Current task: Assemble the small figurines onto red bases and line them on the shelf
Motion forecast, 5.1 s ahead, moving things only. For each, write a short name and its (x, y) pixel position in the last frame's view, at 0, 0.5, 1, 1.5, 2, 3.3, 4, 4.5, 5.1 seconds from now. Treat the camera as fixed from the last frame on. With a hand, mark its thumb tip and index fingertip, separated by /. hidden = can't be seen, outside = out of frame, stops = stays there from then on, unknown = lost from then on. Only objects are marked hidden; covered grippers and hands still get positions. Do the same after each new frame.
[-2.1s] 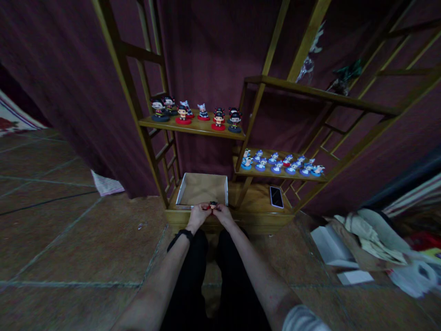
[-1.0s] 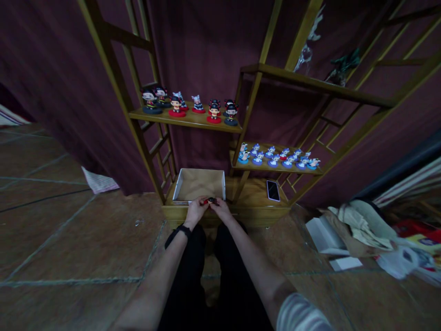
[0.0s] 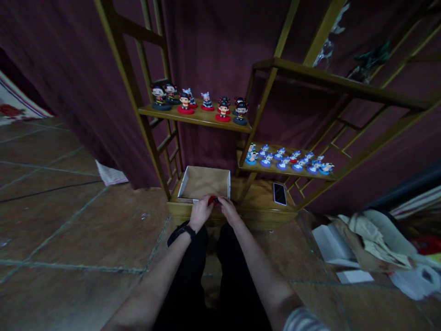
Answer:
left hand: (212, 204)/(215, 197) (217, 209)/(223, 202) (218, 209)/(224, 204) (218, 211)/(225, 205) (216, 211)/(223, 205) (213, 206)/(211, 199) (220, 211)/(215, 205) (221, 210)/(217, 204) (220, 207)/(218, 206)

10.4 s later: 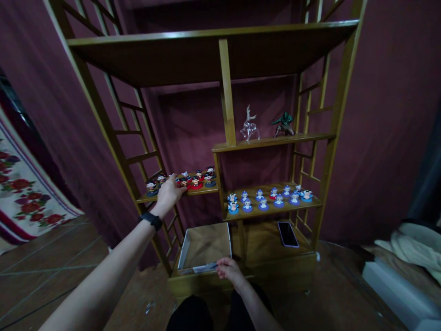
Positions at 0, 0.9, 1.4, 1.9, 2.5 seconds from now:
left hand: (187, 187)/(179, 177) (174, 185)/(165, 172) unknown
right hand: (217, 266)/(218, 265) (222, 263)/(223, 263) stops

